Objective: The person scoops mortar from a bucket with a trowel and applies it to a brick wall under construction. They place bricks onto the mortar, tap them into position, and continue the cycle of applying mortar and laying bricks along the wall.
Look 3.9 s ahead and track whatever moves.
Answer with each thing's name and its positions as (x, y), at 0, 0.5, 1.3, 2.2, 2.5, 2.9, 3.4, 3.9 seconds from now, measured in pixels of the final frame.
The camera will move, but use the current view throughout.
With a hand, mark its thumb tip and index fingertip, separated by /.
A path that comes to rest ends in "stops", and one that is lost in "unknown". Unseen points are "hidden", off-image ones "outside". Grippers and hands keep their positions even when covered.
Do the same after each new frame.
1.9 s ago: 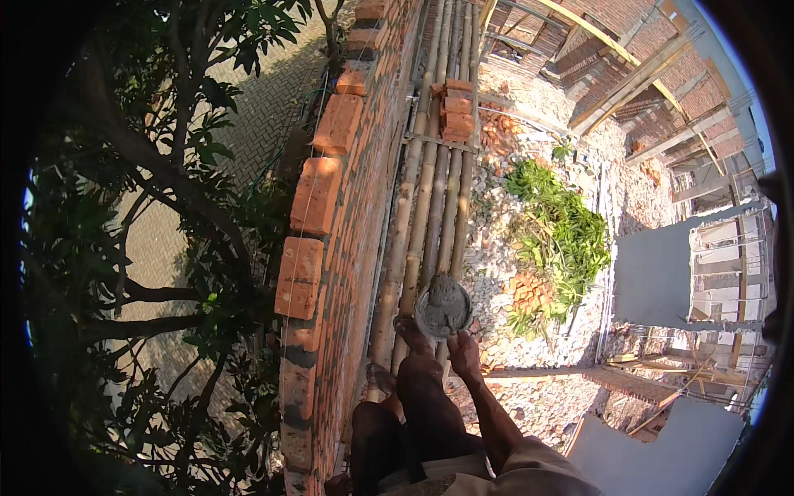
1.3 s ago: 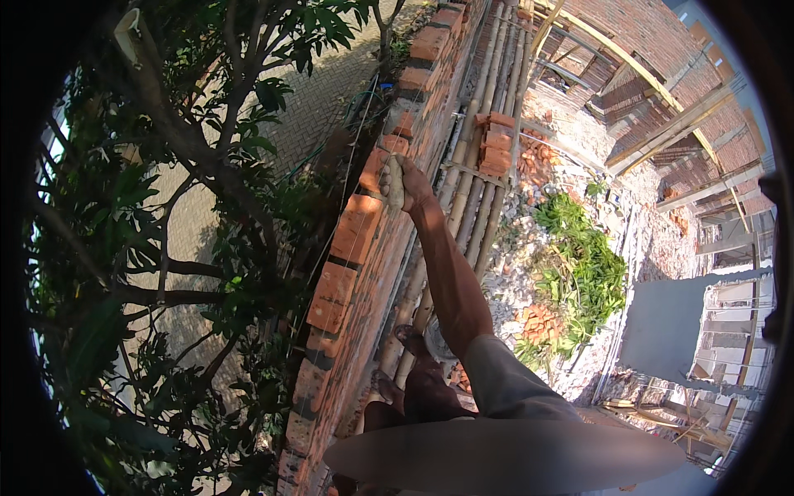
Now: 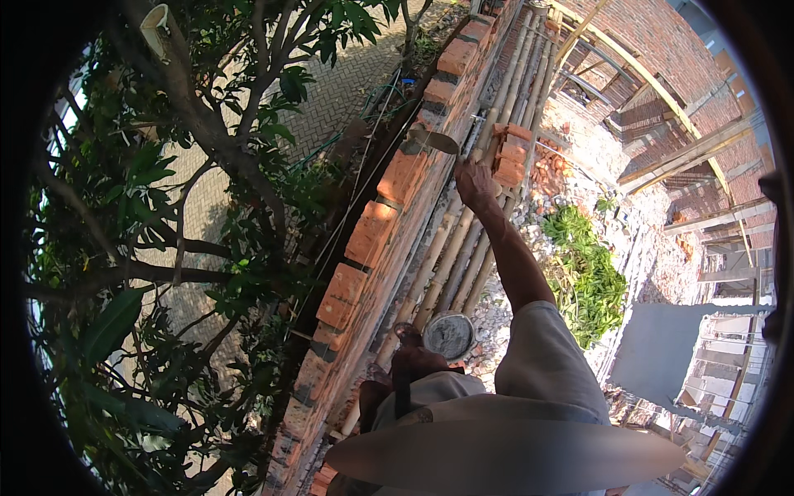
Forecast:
steel trowel with wooden handle: (444, 146) (427, 208) (435, 162) (412, 213) (399, 226) (401, 251) (399, 253) (429, 252)
left hand: (352, 431)/(351, 435) (349, 437)/(348, 442) (353, 444)/(351, 452) (338, 448)/(339, 450) (336, 449)/(337, 451) (334, 449)/(334, 451) (325, 456)/(325, 457) (332, 455)/(329, 456)
right hand: (463, 172)/(466, 167) (434, 210)/(426, 218) (458, 166)/(462, 166) (435, 231)/(438, 229) (413, 235)/(417, 241) (413, 248)/(402, 256) (407, 251)/(398, 260) (422, 267)/(425, 271)

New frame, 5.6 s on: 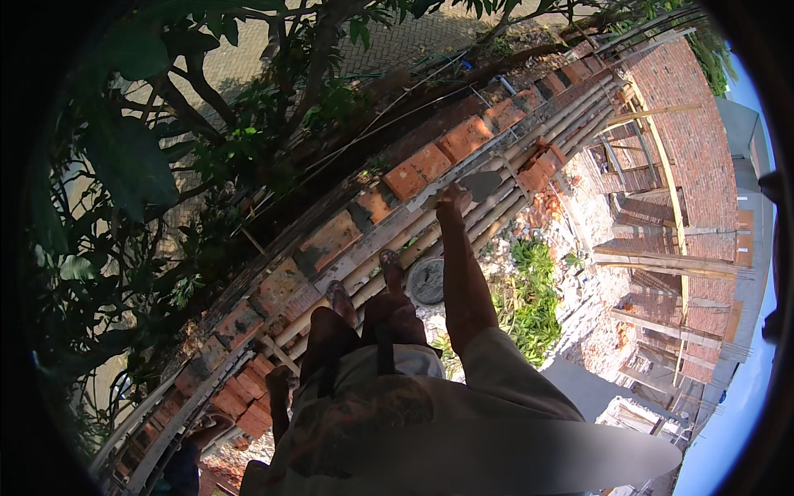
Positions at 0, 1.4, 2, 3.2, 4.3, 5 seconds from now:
steel trowel with wooden handle: (471, 190) (414, 193) (402, 245) (432, 195) (469, 166) (462, 166)
left hand: (286, 369)/(289, 368) (292, 371)/(292, 369) (293, 362)/(294, 361) (290, 350)/(289, 348) (287, 343)/(290, 345) (278, 343)/(279, 344)
right hand: (448, 180)/(446, 186) (428, 172)/(414, 169) (420, 228)/(405, 232) (445, 222)/(449, 222) (478, 209)/(484, 191) (468, 197)/(473, 188)

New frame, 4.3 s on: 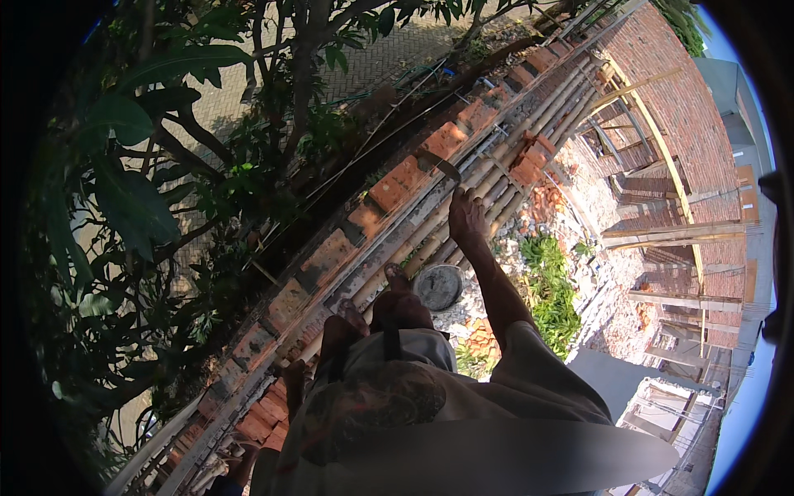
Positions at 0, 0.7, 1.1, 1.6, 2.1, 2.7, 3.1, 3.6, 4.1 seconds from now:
steel trowel with wooden handle: (447, 170) (441, 171) (412, 220) (384, 248) (427, 291) (443, 287) (437, 294) (425, 296) (438, 286)
left hand: (301, 361)/(305, 362) (293, 361)/(294, 362) (292, 360)/(293, 363) (296, 364)/(297, 367) (295, 391)/(297, 391) (285, 409)/(286, 413) (284, 398)/(288, 402) (284, 395)/(287, 397) (310, 356)/(311, 367)
right hand: (461, 209)/(464, 192) (451, 200)/(455, 191) (419, 216)/(408, 217) (389, 243)/(379, 248) (426, 309)/(431, 308) (443, 308)/(449, 303) (431, 305)/(429, 311) (418, 301)/(415, 306) (437, 302)/(436, 309)

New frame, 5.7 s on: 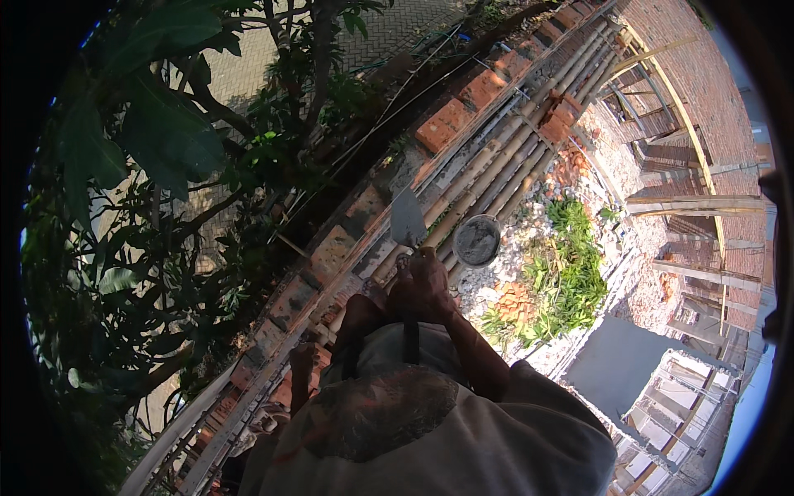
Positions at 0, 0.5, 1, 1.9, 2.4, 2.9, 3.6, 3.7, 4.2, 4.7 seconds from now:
steel trowel with wooden handle: (409, 227) (436, 177) (392, 211) (365, 228) (410, 213) (419, 255) (479, 247) (484, 250) (468, 250) (455, 251)
left hand: (311, 344)/(314, 345) (332, 345)/(334, 344) (336, 344)/(338, 343) (332, 347)/(336, 348) (320, 367)/(322, 366) (304, 366)/(306, 371) (310, 369)/(310, 372) (310, 369)/(310, 371) (306, 364)/(303, 369) (322, 351)/(318, 360)
right hand: (408, 267)/(414, 260) (443, 193)/(446, 193) (415, 229)/(420, 232) (386, 237)/(385, 248) (407, 217)/(408, 220) (431, 278)/(436, 273) (484, 264)/(489, 261) (484, 269)/(488, 267) (462, 262)/(461, 265) (473, 271)/(478, 278)

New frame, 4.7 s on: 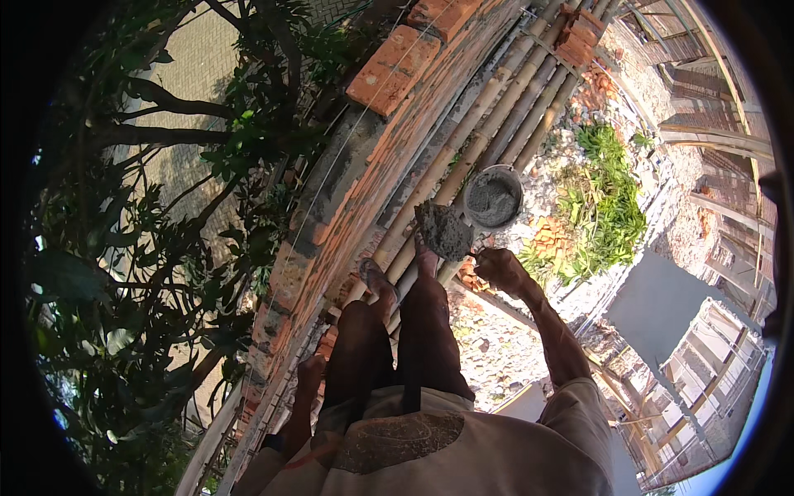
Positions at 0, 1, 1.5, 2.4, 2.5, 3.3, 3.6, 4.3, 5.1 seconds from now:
steel trowel with wooden handle: (452, 237) (336, 194) (374, 200) (291, 306) (303, 277) (352, 249) (320, 270) (420, 137) (492, 204)
left hand: (320, 359)/(316, 369) (335, 368)/(338, 368) (314, 353)/(320, 348) (303, 360)/(307, 358) (300, 361)/(305, 359) (290, 373)/(295, 373) (299, 387)/(299, 386) (312, 389)/(313, 393) (310, 392)/(314, 394)
right hand: (477, 264)/(485, 270) (406, 227)/(375, 198) (401, 237)/(404, 230) (295, 297)/(293, 308) (309, 263)/(307, 273) (346, 286)/(352, 281) (335, 299)/(340, 290) (451, 164)/(453, 158) (492, 209)/(497, 205)

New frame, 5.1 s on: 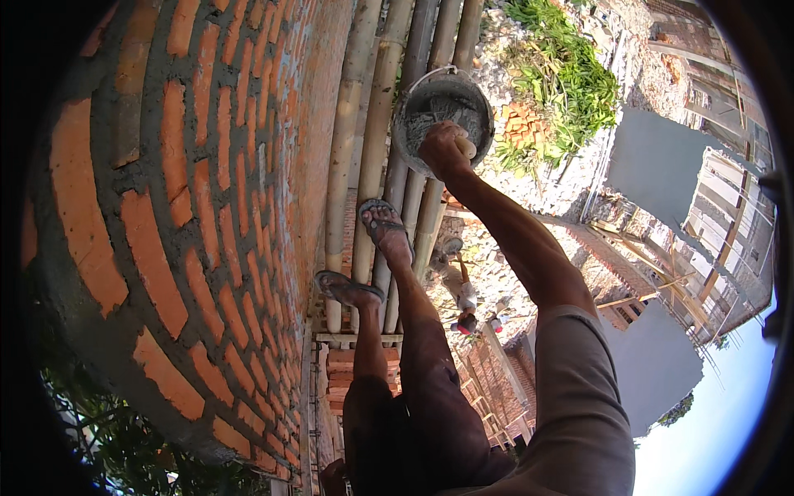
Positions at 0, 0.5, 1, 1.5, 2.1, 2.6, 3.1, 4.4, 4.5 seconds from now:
steel trowel with wooden handle: (447, 134) (432, 142) (433, 161) (315, 413) (226, 437) (254, 474) (265, 483) (269, 488) (272, 491)
left hand: (337, 463)/(343, 459) (331, 453)/(335, 448) (321, 450)/(332, 449) (330, 452)/(337, 449) (356, 451)/(361, 446) (334, 443)/(340, 443) (328, 435)/(335, 430) (322, 445)/(328, 444) (322, 446)/(327, 445)
right hand: (449, 142)/(454, 133) (426, 169)/(429, 171) (448, 201)/(452, 206) (403, 433)/(418, 422) (242, 430)/(213, 434) (320, 486)/(286, 486) outside/(313, 489) (279, 488)/(284, 487) (290, 495)/(295, 492)

